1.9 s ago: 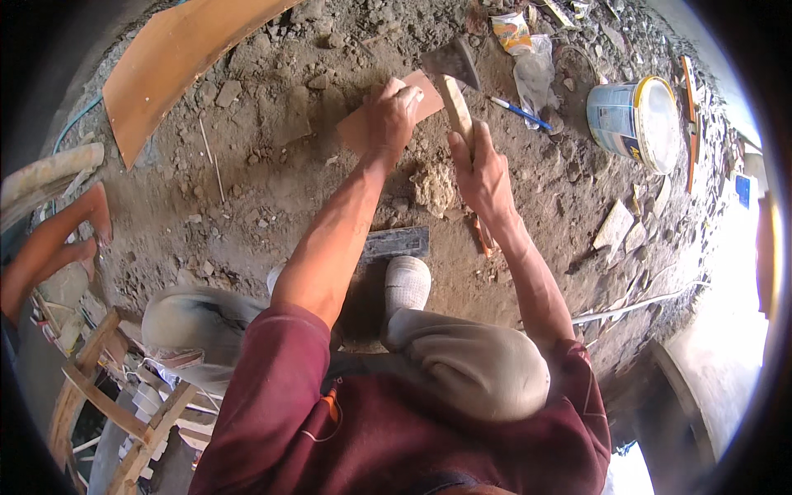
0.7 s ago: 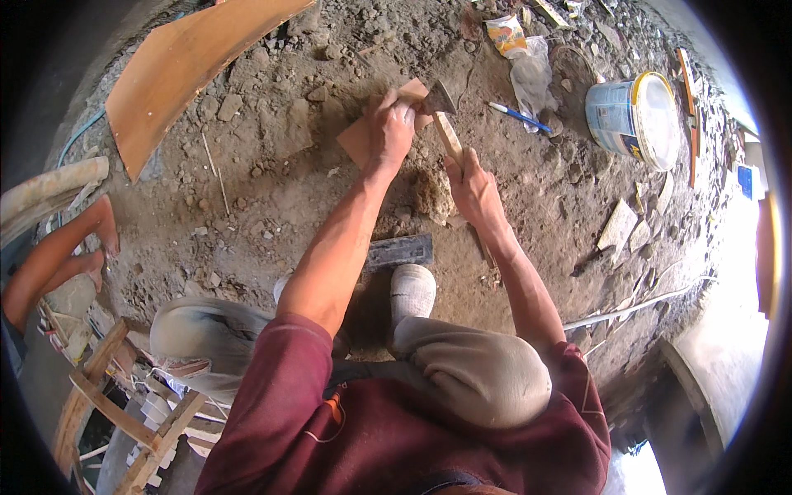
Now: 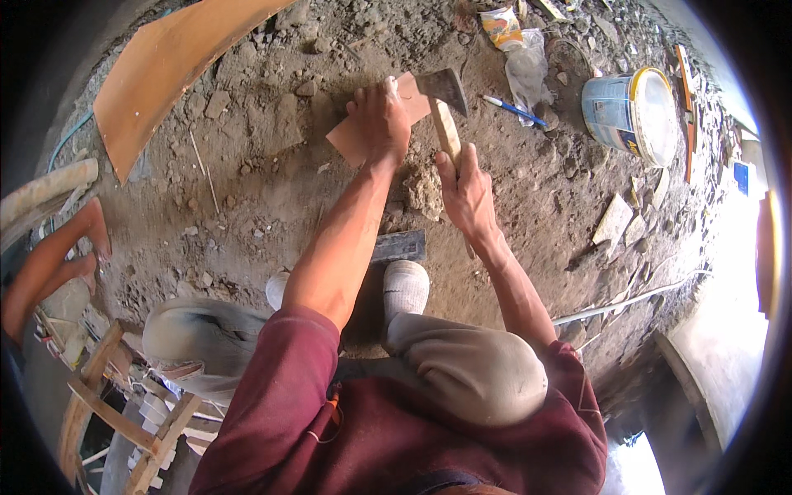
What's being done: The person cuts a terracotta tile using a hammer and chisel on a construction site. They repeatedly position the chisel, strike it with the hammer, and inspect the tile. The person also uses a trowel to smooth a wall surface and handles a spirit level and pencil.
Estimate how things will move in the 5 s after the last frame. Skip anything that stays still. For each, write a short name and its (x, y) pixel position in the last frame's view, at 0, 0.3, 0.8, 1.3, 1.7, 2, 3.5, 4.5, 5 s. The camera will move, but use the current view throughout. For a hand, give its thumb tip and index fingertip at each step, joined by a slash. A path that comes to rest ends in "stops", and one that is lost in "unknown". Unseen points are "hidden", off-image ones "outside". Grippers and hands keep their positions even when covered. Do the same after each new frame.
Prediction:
small brown board with wooden block handle: (377, 119) (377, 120) (378, 121) (379, 122) (379, 124) (394, 95) (421, 146) (415, 152) (405, 160)
hatchet with wooden handle: (448, 134) (442, 128) (452, 140) (449, 131) (465, 141) (489, 130) (488, 175) stops
left hand: (392, 92)/(388, 86) (399, 96)/(387, 79) (396, 95)/(385, 85) (399, 99)/(391, 87) (396, 77)/(383, 82) (375, 49)/(397, 64) (380, 111)/(384, 102) (397, 129)/(400, 119) (394, 141)/(388, 127)
right hand: (441, 158)/(454, 158) (435, 152)/(448, 148) (438, 160)/(454, 149) (445, 154)/(457, 154) (459, 161)/(472, 157) (490, 141)/(482, 131) (424, 178)/(450, 150) (436, 183)/(433, 139) (425, 189)/(431, 134)

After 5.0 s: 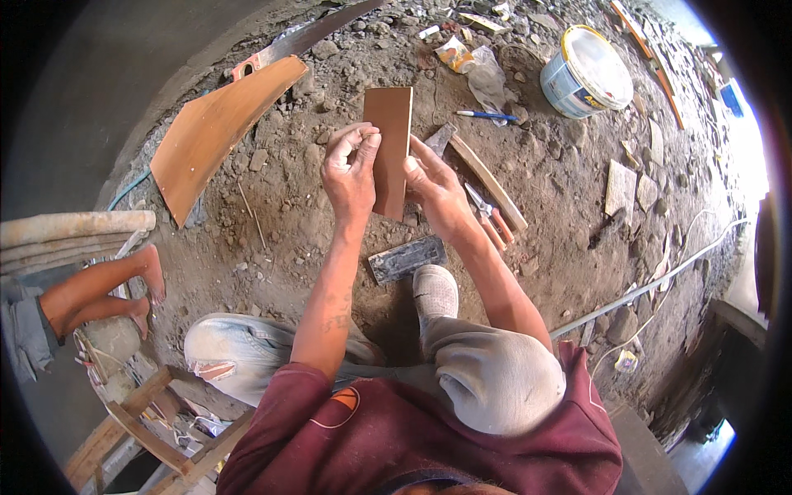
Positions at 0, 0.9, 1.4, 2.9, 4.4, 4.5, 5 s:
small brown board with wooden block handle: (389, 151) (393, 164) (331, 142) (370, 145) (378, 145) stops
left hand: (375, 136)/(371, 131) (378, 164)/(375, 159) (316, 163)/(328, 138) (353, 141)/(360, 131) (371, 141)/(370, 140) (375, 139)/(374, 137) (378, 141)/(377, 135)
right hand: (403, 162)/(408, 136) (383, 181)/(415, 125) (373, 193)/(378, 134) (382, 161)/(398, 136) (385, 151)/(383, 150) (388, 150)/(386, 149) (486, 185)/(498, 169)

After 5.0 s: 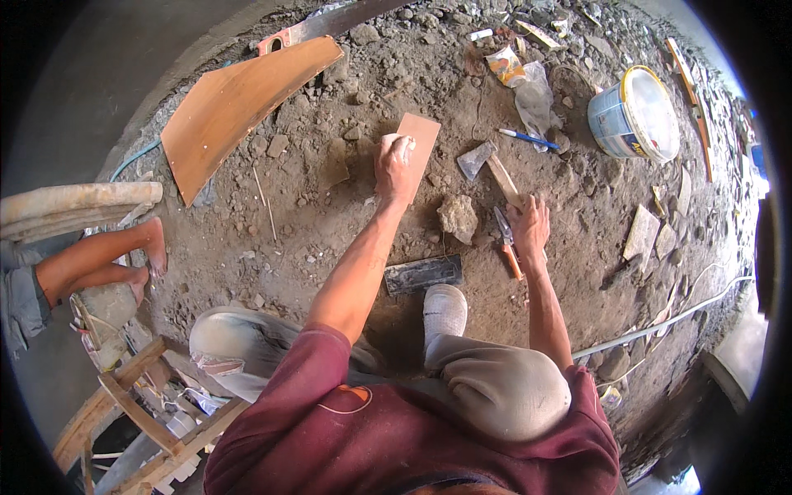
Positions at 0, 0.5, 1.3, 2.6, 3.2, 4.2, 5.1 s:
small brown board with wooden block handle: (412, 155) (410, 152) (413, 157) (400, 155) (411, 155) (359, 152) (364, 164)
hatchet with wooden handle: (506, 186) (466, 178) (445, 162) (445, 176) (447, 169) (450, 179) (386, 179)
left hand: (409, 146)/(409, 140) (408, 146)/(409, 141) (413, 147)/(413, 142) (385, 149)/(378, 137) (399, 148)/(398, 140) (338, 148)/(341, 149) (354, 144)/(351, 151)
right hand: (513, 208)/(527, 194) (464, 202)/(473, 195) (444, 190)/(457, 162) (446, 203)/(458, 176) (448, 195)/(458, 157) (450, 208)/(467, 167) (400, 209)/(400, 164)

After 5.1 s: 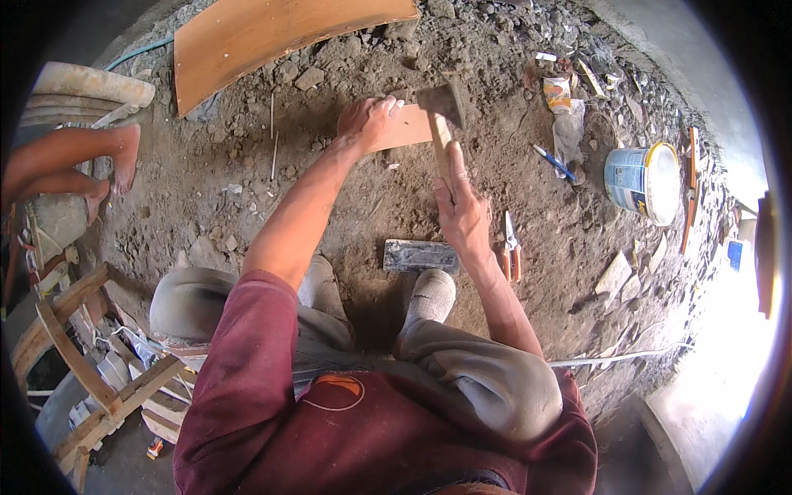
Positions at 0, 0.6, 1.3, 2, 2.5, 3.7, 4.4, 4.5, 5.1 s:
small brown board with wooden block handle: (396, 127) (397, 127) (405, 127) (365, 124) (378, 120) (371, 115) (370, 122) (366, 125) (376, 119)
hatchet with wooden handle: (444, 151) (434, 148) (463, 161) (407, 137) (408, 143) (449, 149) (405, 133) (403, 132) (412, 126)
left hand: (394, 105)/(386, 110) (395, 102)/(388, 106) (409, 128)/(392, 108) (367, 104)/(363, 107) (368, 109)/(366, 109) (363, 93)/(356, 94) (362, 106)/(361, 109) (362, 108)/(362, 112) (365, 102)/(364, 110)
right hand: (440, 185)/(458, 142) (435, 186)/(445, 143) (458, 191)/(477, 156) (414, 177)/(413, 131) (419, 174)/(412, 137) (447, 179)/(458, 142) (413, 159)/(404, 118) stops

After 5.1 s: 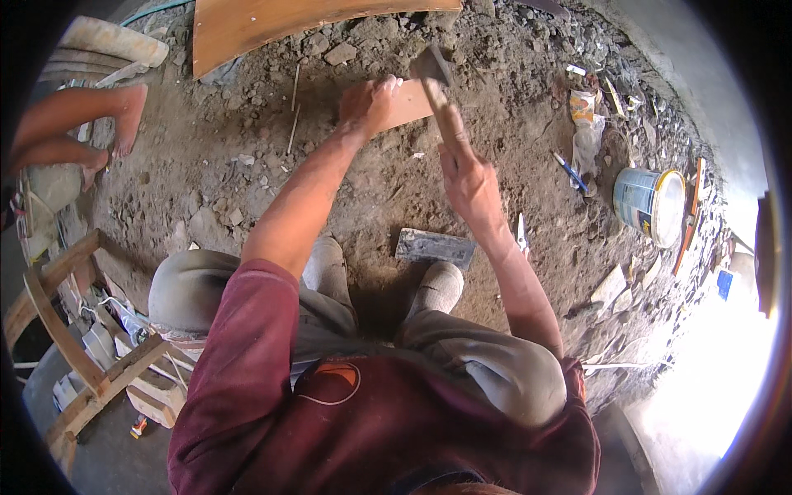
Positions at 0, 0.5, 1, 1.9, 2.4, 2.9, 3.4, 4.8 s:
small brown board with wooden block handle: (397, 104) (385, 105) (387, 105) (386, 105) (389, 103) (385, 105) (383, 112) (390, 112)
hatchet with wooden handle: (444, 118) (488, 142) (445, 128) (429, 116) (458, 129) (455, 141) (435, 132) (429, 132)
left hand: (389, 85)/(386, 94) (398, 93)/(371, 85) (389, 83)/(382, 87) (386, 89)/(384, 91) (398, 94)/(380, 85) (396, 96)/(379, 84) (376, 91)/(370, 92) (386, 98)/(388, 86)
right hand: (441, 154)/(445, 110) (482, 167)/(497, 134) (446, 161)/(453, 117) (442, 150)/(437, 105) (456, 161)/(467, 120) (457, 171)/(468, 134) (440, 166)/(447, 122) (444, 157)/(444, 119)

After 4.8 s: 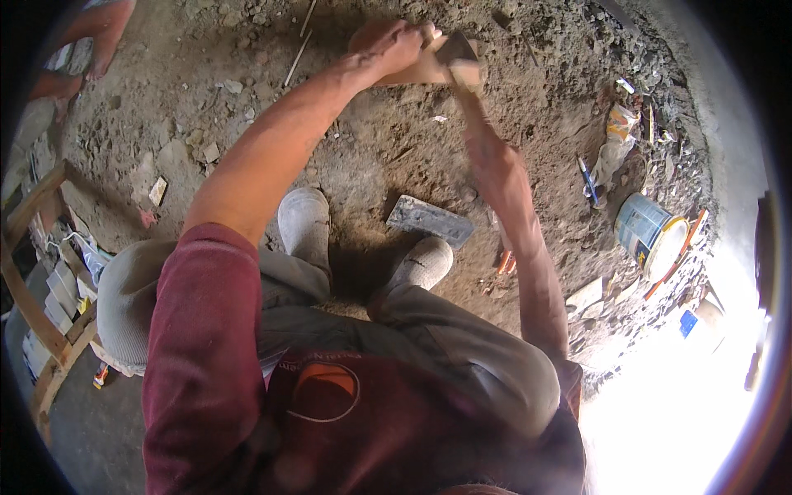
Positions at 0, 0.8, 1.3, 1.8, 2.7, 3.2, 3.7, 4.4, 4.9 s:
small brown board with wooden block handle: (417, 62) (514, 98) (532, 139) (553, 147) (514, 158) (513, 147) (450, 56) (430, 57) (475, 130)
hatchet with wooden handle: (470, 103) (545, 167) stops
dark rectangular plastering trowel: (429, 222) (429, 222) (429, 222) (429, 222) (429, 222) (429, 222) (412, 207) (615, 64) (615, 64)
orange-handled snips: (506, 251) (506, 251) (506, 251) (506, 251) (506, 251) (506, 251) (506, 251) (510, 237) (529, 251)
left hand: (417, 45)/(423, 34) (503, 80)/(511, 97) (520, 122)/(527, 132) (531, 119)/(544, 128) (517, 114)/(519, 121) (515, 100)/(520, 117) (451, 30)/(459, 31) (424, 30)/(445, 42) (493, 110)/(499, 122)
right hand: (478, 136)/(492, 94) (550, 137)/(545, 112) (573, 163)/(555, 147) (558, 167)/(551, 152) (562, 196)/(531, 153) (555, 221)/(525, 170) (425, 205)/(434, 191) (512, 228)/(528, 223) (520, 257)/(529, 251)

